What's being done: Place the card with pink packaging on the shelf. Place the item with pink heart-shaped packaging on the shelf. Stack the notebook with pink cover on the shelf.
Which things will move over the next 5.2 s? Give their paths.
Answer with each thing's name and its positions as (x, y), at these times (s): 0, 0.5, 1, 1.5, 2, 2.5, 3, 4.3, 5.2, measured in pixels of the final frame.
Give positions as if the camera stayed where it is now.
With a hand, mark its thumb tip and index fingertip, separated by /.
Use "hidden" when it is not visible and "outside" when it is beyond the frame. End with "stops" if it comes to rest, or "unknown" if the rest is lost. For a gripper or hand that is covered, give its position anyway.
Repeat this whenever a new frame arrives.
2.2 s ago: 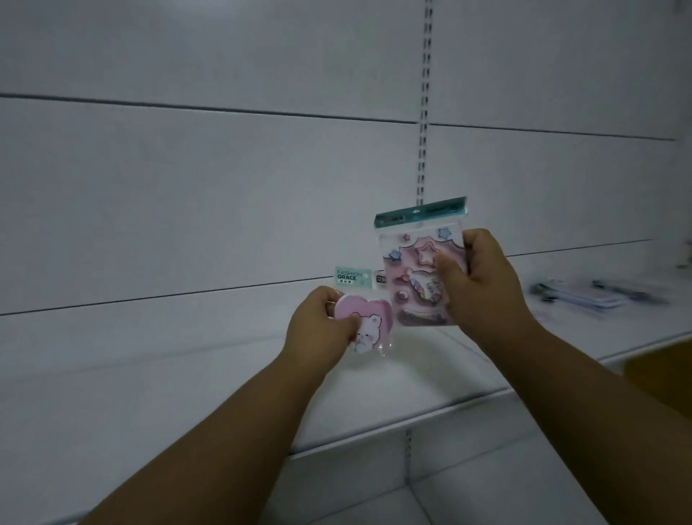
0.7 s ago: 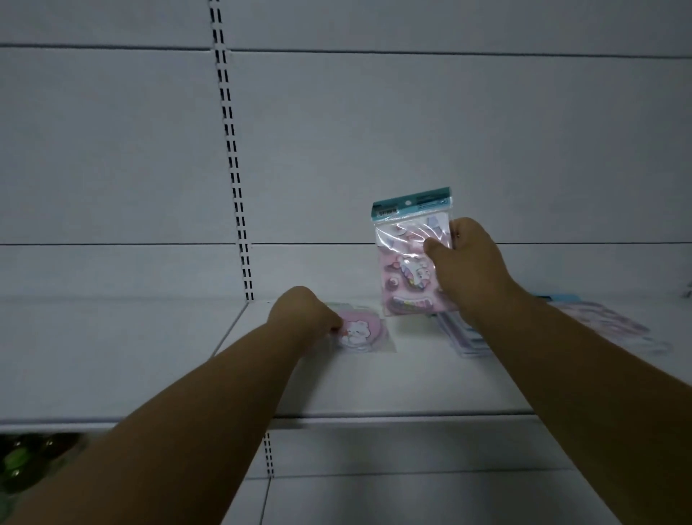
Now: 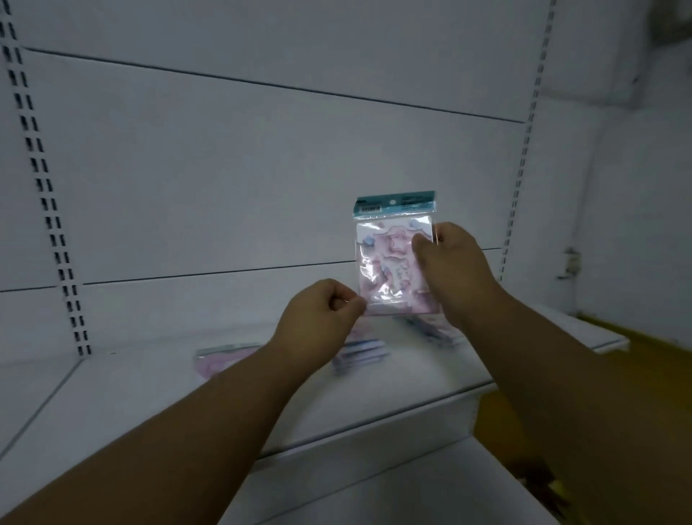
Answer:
pink heart-shaped memo pack: (225, 362) (225, 362) (225, 362) (225, 362) (240, 365) (237, 365) (231, 367) (233, 361) (233, 361)
pink card pack with teal header: (396, 255) (462, 279) (446, 311) stops
stack of pink spiral notebooks: (359, 346) (359, 346) (359, 346) (359, 346) (359, 346) (359, 346) (359, 346) (349, 332) (356, 305)
left hand: (359, 296)/(358, 304) (441, 300)/(431, 314) (433, 318)/(417, 324) (367, 297)/(364, 312) (199, 355)/(190, 368) (203, 356)/(184, 371) (210, 380)/(191, 380) (329, 322)/(316, 333) (362, 312)/(349, 285)
right hand: (415, 232)/(413, 247) (463, 269)/(463, 273) (443, 300)/(447, 295) (370, 287)/(375, 283) (254, 337)/(274, 340) (253, 346)/(271, 349) (245, 382)/(274, 366) (356, 317)/(361, 310) (367, 287)/(362, 284)

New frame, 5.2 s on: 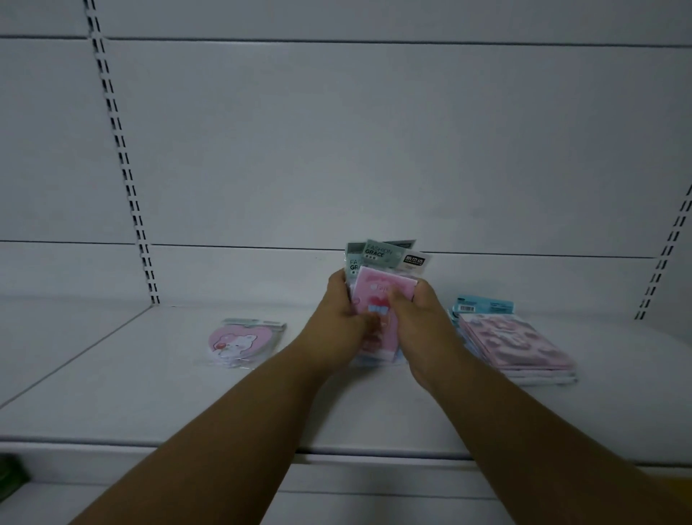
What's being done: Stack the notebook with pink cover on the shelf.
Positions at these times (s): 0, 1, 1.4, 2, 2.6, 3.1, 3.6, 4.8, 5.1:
stack of pink spiral notebooks: (382, 304) (377, 314) (374, 312) (376, 312) (371, 337) (368, 341) stops
left hand: (379, 314)/(370, 279) (361, 288)/(362, 283) (368, 301)/(367, 287) (363, 318)/(360, 300) (356, 327)/(348, 332) (352, 348)/(332, 363) (353, 358)/(328, 358) (353, 347)/(328, 354) (350, 348)/(328, 354)
right hand: (394, 286)/(390, 280) (389, 290)/(387, 284) (384, 298)/(381, 293) (384, 306)/(384, 300) (373, 322)/(382, 331) (379, 341)/(420, 371) (387, 364)/(412, 363) (387, 354)/(406, 358) (385, 352)/(406, 362)

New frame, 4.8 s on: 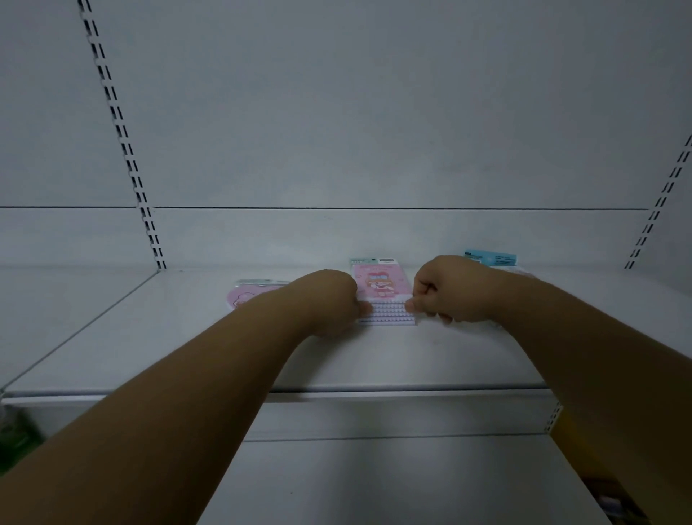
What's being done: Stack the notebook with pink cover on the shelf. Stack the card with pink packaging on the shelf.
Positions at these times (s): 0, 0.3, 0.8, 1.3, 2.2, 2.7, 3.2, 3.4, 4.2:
pink card pack with teal header: (506, 270) (506, 270) (524, 278) (538, 285) (565, 269) stops
stack of pink spiral notebooks: (383, 291) (382, 292) (407, 287) stops
stack of pink card packs: (508, 271) (508, 271) (508, 271) (544, 296) (570, 259) (573, 256) (569, 261) stops
left hand: (371, 300)/(347, 307) (368, 300)/(346, 307) (418, 280)/(393, 285) (505, 272)/(476, 278) (530, 254)/(516, 231) (524, 220)/(517, 213) (497, 211)/(515, 224) (503, 210)/(498, 207) (507, 204)/(509, 213)
right hand: (404, 304)/(422, 308) (402, 303)/(421, 312) (456, 274)/(466, 278) (519, 274)/(534, 276) (556, 226)/(543, 232) (575, 215)/(556, 213) (572, 215)/(558, 223) (572, 213)/(560, 223) (568, 212)/(563, 219)

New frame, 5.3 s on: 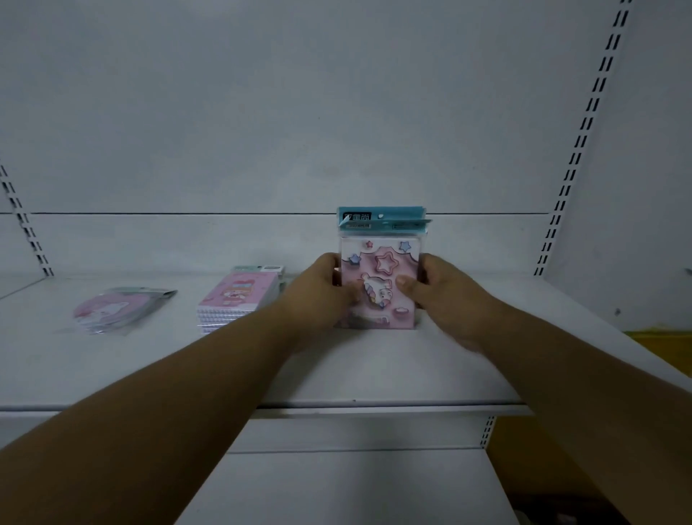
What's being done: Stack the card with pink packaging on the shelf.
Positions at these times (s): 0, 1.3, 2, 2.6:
pink card pack with teal header: (379, 275) (368, 291) (367, 291) (349, 292)
stack of pink card packs: (379, 270) (368, 302) (368, 302) (348, 305)
left hand: (359, 280)/(357, 265) (346, 314)/(322, 319) (346, 318)/(325, 317) (321, 324)/(307, 321)
right hand: (395, 275)/(391, 269) (386, 323)/(418, 325) (391, 315)/(420, 327) (346, 298)/(379, 306)

